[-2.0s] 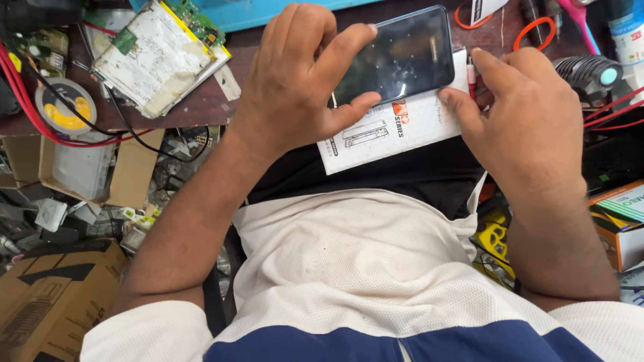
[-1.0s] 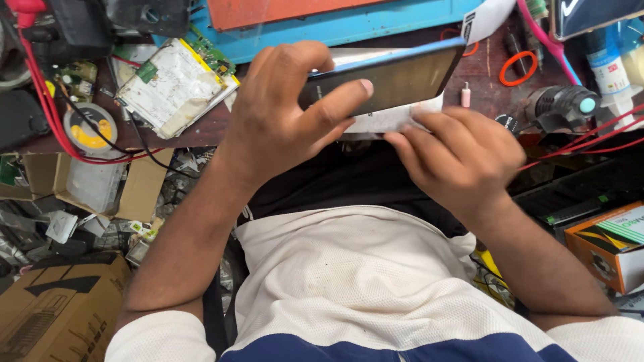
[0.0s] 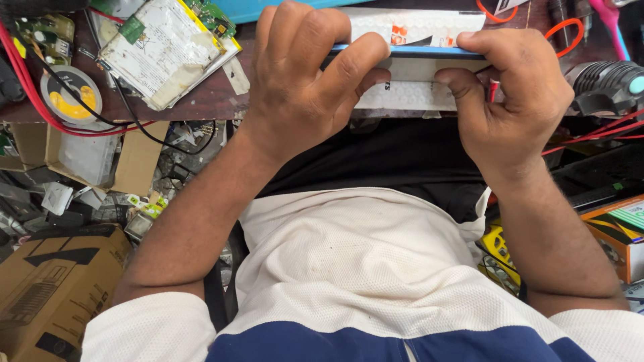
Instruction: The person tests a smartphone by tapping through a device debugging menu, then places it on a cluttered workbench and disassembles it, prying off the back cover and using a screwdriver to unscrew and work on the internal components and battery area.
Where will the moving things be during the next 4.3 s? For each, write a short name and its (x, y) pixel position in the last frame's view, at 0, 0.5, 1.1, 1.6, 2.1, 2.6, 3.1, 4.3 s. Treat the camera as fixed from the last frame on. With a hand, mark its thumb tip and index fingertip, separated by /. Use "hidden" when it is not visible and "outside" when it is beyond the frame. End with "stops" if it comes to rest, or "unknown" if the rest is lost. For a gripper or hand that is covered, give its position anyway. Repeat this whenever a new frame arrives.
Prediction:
blue smartphone with open back: (413, 60) (417, 59) (420, 57) (421, 59) (420, 56) (421, 56) (424, 58) (394, 76)
left hand: (386, 77)/(382, 47) (382, 82)/(381, 53) (378, 76)/(376, 54) (379, 79)/(380, 60) (378, 76)/(376, 53) (376, 80)/(378, 57) (378, 81)/(378, 62) (353, 127)/(357, 44)
right hand: (450, 72)/(468, 49) (466, 76)/(503, 34) (514, 69)/(558, 28) (494, 81)/(515, 50) (495, 76)/(506, 54) (494, 82)/(504, 55) (496, 77)/(503, 58) (462, 115)/(456, 114)

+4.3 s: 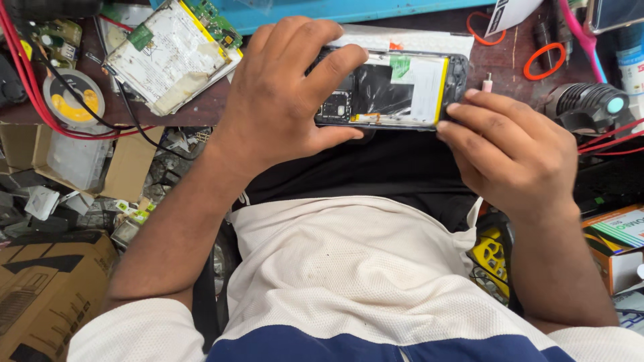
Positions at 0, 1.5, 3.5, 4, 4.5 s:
blue smartphone with open back: (390, 90) (396, 93) (412, 76) stops

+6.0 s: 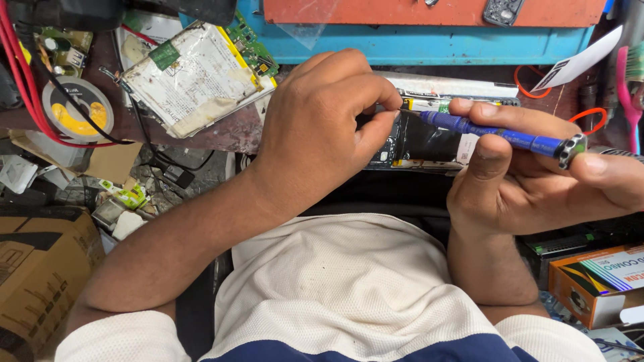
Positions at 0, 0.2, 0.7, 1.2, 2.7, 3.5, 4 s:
blue smartphone with open back: (428, 136) (430, 136) (426, 135) (428, 134) (431, 128) (434, 124) (436, 125)
blue precision screwdriver: (495, 134) (494, 134) (463, 147) (462, 134) (435, 93) (444, 81) (442, 85)
left hand: (389, 114)/(382, 110) (388, 110)/(382, 106) (386, 107)/(381, 100) (378, 104)/(382, 98) (371, 101)/(379, 89) stops
right hand: (490, 133)/(588, 147) (487, 136)/(576, 148) (444, 141)/(527, 162) (453, 114)/(451, 114) (436, 93)/(495, 67) (458, 82)/(504, 42) (449, 84)/(493, 55)

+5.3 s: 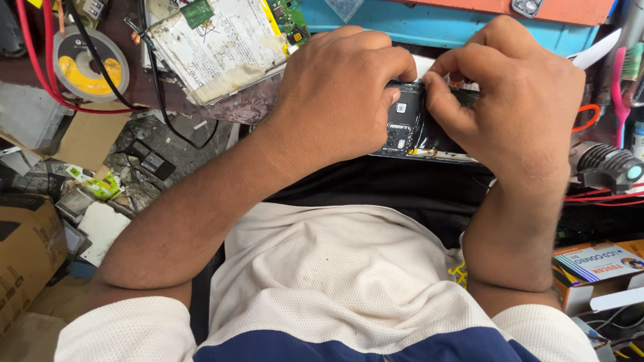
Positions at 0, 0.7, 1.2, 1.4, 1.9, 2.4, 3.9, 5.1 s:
blue smartphone with open back: (433, 126) (438, 124) (443, 123) (444, 121) (447, 119) (448, 118) (509, 157) (446, 112)
small white label strip: hidden hidden hidden outside outside (525, 43) outside outside
left hand: (395, 91)/(399, 84) (393, 95)/(401, 81) (391, 97)/(403, 80) (392, 95)/(402, 80) (392, 93)/(402, 78) (408, 174)/(436, 66) (436, 109)/(491, 170) (410, 153)/(449, 74)
right hand: (442, 78)/(450, 80) (602, 24)/(597, 23) (583, 34)/(592, 7) (627, 14)/(622, 6) outside/(625, 28) (514, 61)/(518, 59) (631, 218)/outside outside

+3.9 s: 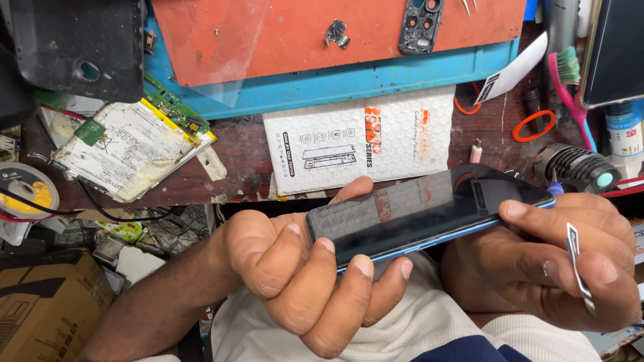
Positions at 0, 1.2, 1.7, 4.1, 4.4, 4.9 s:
blue smartphone with open back: (428, 216) (377, 155) (377, 155) (384, 152) stops
blue precision screwdriver: (554, 188) hidden hidden (434, 188) (479, 183) (463, 185)
small white label strip: (579, 266) (498, 1) stops
left hand: (342, 178)/(396, 247) (353, 200)/(361, 127) (355, 201)/(354, 126) outside (177, 134)/(150, 136) (271, 45)/(272, 42)
right hand: (560, 280)/(591, 251) outside outside (449, 185)/(492, 181) (494, 179)/(550, 171) (470, 174)/(522, 176)

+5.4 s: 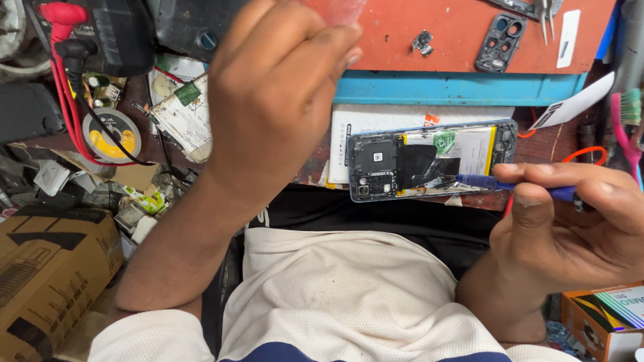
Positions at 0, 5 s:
blue precision screwdriver: (513, 186) (316, 242)
right hand: (536, 184)/(596, 186) (310, 236)/(311, 237)

